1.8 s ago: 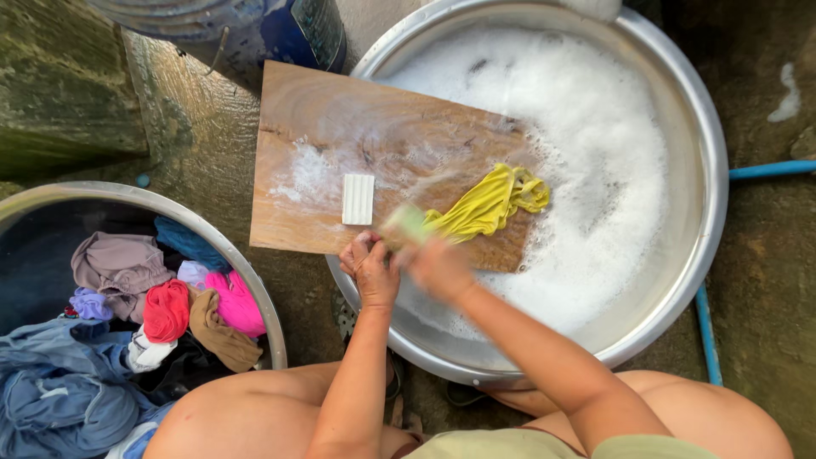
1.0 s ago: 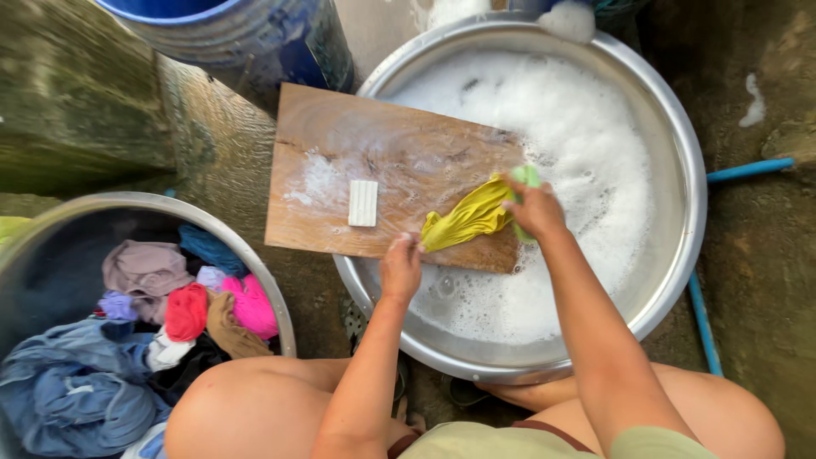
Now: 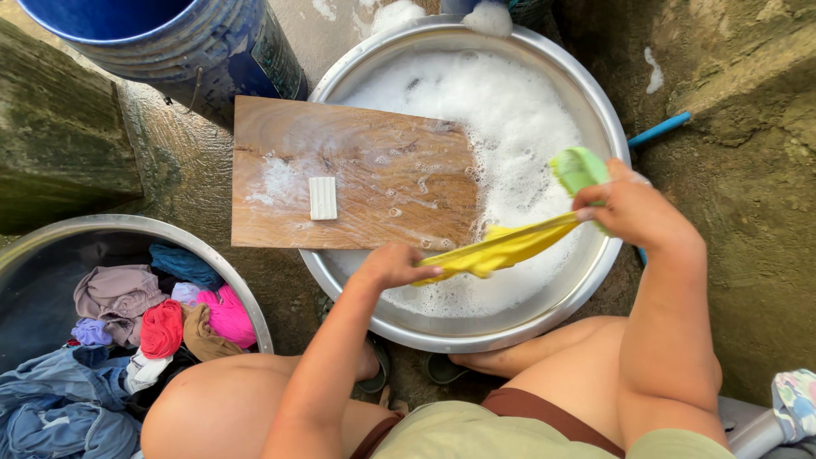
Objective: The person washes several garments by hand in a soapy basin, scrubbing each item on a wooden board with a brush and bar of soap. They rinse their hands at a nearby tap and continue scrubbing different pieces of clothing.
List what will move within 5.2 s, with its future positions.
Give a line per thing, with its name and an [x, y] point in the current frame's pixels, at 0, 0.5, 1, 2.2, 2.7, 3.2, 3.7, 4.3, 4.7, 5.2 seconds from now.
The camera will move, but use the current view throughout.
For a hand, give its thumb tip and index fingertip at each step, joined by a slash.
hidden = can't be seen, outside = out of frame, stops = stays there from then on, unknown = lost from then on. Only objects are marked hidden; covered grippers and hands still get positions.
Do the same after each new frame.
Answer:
yellow garment: [500, 249] [450, 209] [455, 209] [455, 230] [459, 228] [420, 221] [425, 219] [443, 207] [464, 209] [467, 162]
green scrub brush: [580, 175] [371, 222] [379, 231] [462, 183] [524, 131] [450, 168] [462, 163] [495, 157] [512, 210] [581, 169]
left hand: [438, 274]/[419, 272] [360, 226]/[356, 223] [365, 233]/[362, 236] [444, 230]/[430, 224] [406, 240]/[394, 241] [365, 239]/[358, 242] [369, 240]/[364, 244] [398, 213]/[399, 199] [457, 183]/[459, 190] [423, 122]/[437, 123]
right hand: [580, 218]/[575, 213] [370, 250]/[364, 218] [397, 235]/[398, 224] [473, 212]/[468, 212] [522, 168]/[523, 166] [439, 182]/[438, 164] [451, 176]/[455, 163] [480, 167]/[485, 148] [462, 233]/[492, 213] [537, 193]/[556, 162]

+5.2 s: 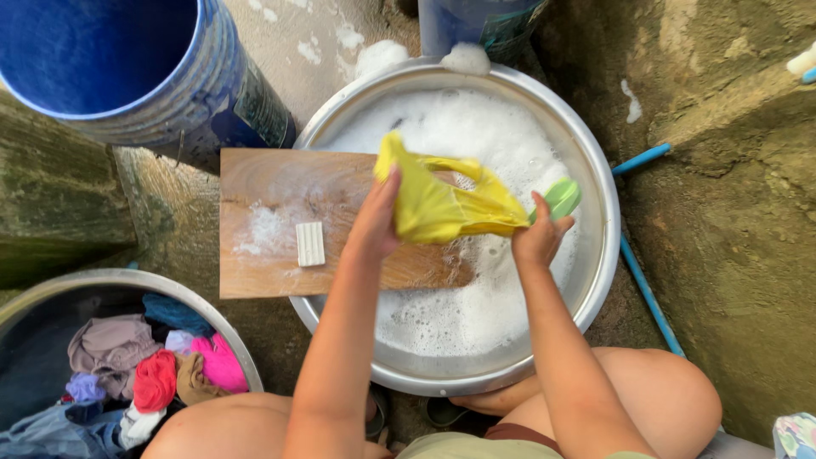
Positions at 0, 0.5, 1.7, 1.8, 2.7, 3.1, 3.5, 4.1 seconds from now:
yellow garment: [444, 201] [406, 246] [422, 244] [415, 245] [407, 254] [420, 243] [427, 239] [413, 249]
green scrub brush: [558, 200] [495, 241] [388, 245] [375, 269] [412, 194] [284, 253] [340, 219] [423, 250]
left hand: [394, 170]/[410, 167] [352, 268]/[350, 272] [344, 265]/[345, 273] [343, 265]/[343, 273] [354, 265]/[352, 270] [351, 268]/[343, 261] [349, 264]/[348, 271] [348, 264]/[347, 271]
right hand: [517, 225]/[534, 194] [479, 249]/[487, 228] [383, 263]/[388, 241] [374, 292]/[368, 268] [404, 204]/[427, 165] [295, 267]/[283, 236] [341, 238]/[349, 207] [415, 263]/[423, 248]

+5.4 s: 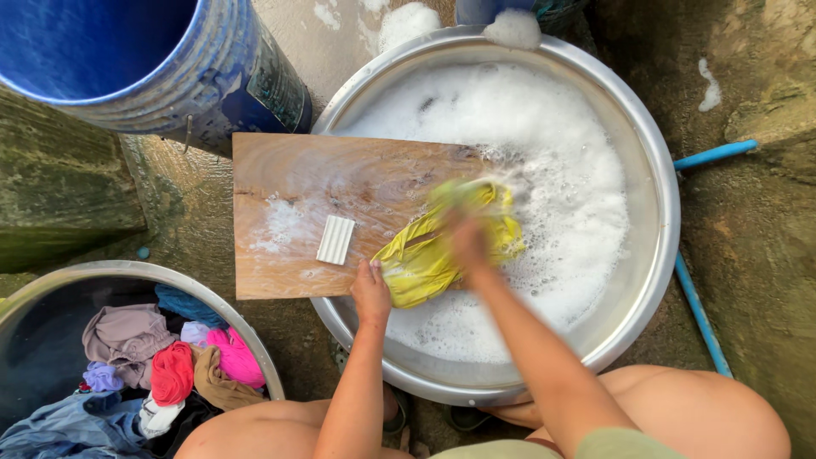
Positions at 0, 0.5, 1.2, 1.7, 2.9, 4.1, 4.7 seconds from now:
yellow garment: [436, 249] [438, 244] [489, 247] [512, 208] [457, 225] [498, 260] [482, 324]
green scrub brush: [451, 200] [490, 177] [482, 183] [585, 207] [446, 220] [592, 239] [592, 239]
left hand: [376, 261]/[375, 269] [374, 262]/[373, 268] [489, 216]/[485, 217] [462, 249]/[445, 250] [390, 283]/[378, 280] [448, 341]/[451, 338] [443, 353]/[431, 336]
right hand: [446, 215]/[453, 200] [476, 194]/[486, 176] [492, 197]/[486, 181] [556, 233]/[556, 221] [444, 241]/[436, 221] [503, 296]/[491, 284] [529, 301]/[525, 296]

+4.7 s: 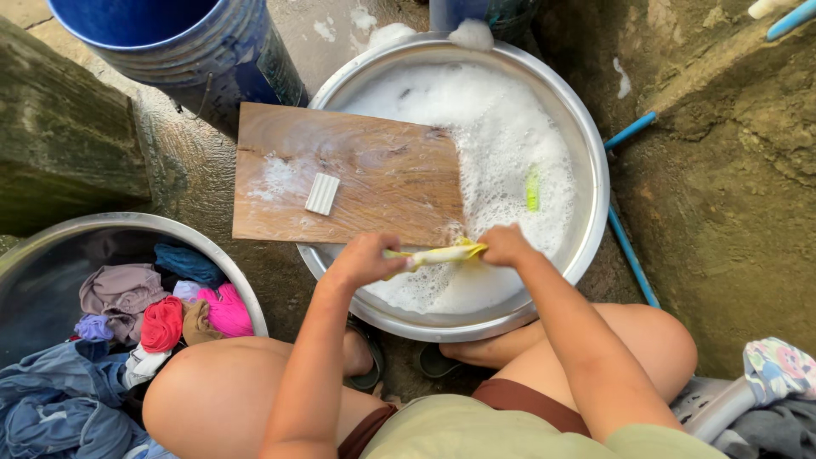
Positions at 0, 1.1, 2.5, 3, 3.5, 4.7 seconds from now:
yellow garment: [440, 255] [407, 254] hidden [285, 213] [56, 300] [56, 300]
left hand: [405, 270]/[396, 261] [384, 229]/[400, 236] [388, 228]/[395, 225] [273, 240]/[275, 227] [326, 209]/[318, 212] [396, 169]/[358, 129]
right hand: [486, 254]/[483, 252] [412, 272]/[401, 251] [423, 197]/[416, 225] [290, 192]/[285, 190] [363, 207]/[357, 206] [457, 140]/[493, 131]

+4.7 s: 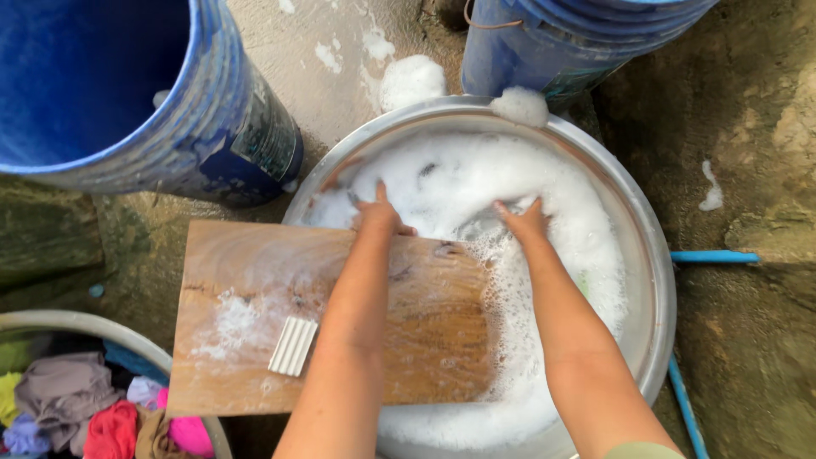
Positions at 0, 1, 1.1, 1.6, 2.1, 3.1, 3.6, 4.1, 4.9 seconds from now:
wooden board: [334, 319] [334, 319] [334, 319] [334, 319] [334, 319] [330, 283] [349, 284] stops
black and light blue clothes bundle: hidden [533, 217] [569, 259] [536, 449] [479, 421] [491, 424] stops
beige garment: hidden hidden hidden hidden hidden hidden hidden [455, 405] [441, 379]
left hand: [417, 236]/[375, 177] [536, 221]/[523, 191] [567, 248]/[558, 214] [537, 429]/[530, 378] [450, 395]/[446, 374] [399, 334]/[367, 306] [418, 368]/[404, 337] [430, 389]/[434, 370] [461, 420]/[451, 407]
right hand: [494, 202]/[539, 193] [547, 200]/[552, 182] [585, 220]/[587, 202] [557, 377]/[547, 369] [507, 367]/[529, 346] [477, 317]/[478, 311] [432, 347]/[432, 338] [495, 398]/[471, 390] [439, 361]/[442, 360]

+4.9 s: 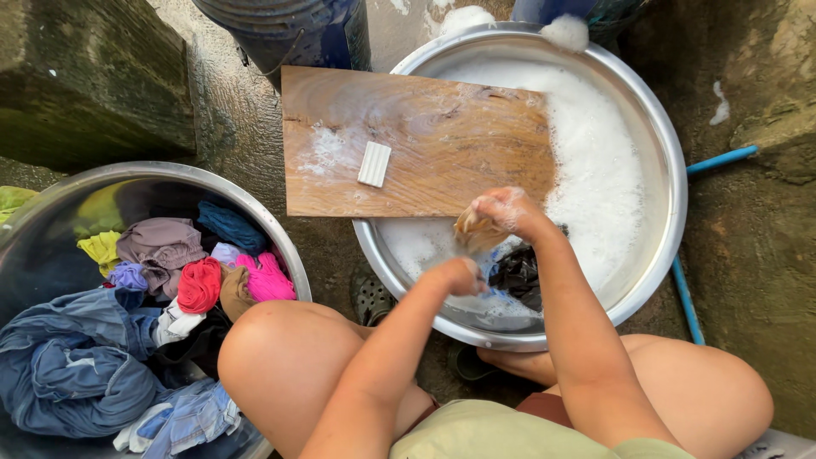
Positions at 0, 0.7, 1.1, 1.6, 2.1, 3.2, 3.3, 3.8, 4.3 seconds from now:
green scrub brush: hidden hidden hidden hidden hidden hidden [591, 197] [509, 161] [480, 176]
white ridged soap bar: [374, 164] [366, 177] [428, 235] [495, 233] hidden [528, 271] stops
dark elastic band: hidden hidden hidden hidden [520, 233] [483, 174] [471, 178] [459, 195] [452, 200]
left hand: [490, 287]/[480, 284] [423, 240]/[423, 241] [428, 222]/[439, 220] [478, 235]/[496, 235] [505, 236]/[516, 232] [465, 179]/[461, 176] [454, 185]/[449, 182] [431, 212]/[423, 208] [440, 210]/[430, 205]
right hand: [477, 210]/[478, 217] [368, 202]/[355, 175] [427, 240]/[433, 226] [479, 234]/[491, 216] [533, 222]/[548, 219] [576, 217]/[612, 202] [575, 208]/[605, 192] [494, 181]/[501, 166] [470, 196]/[471, 189]

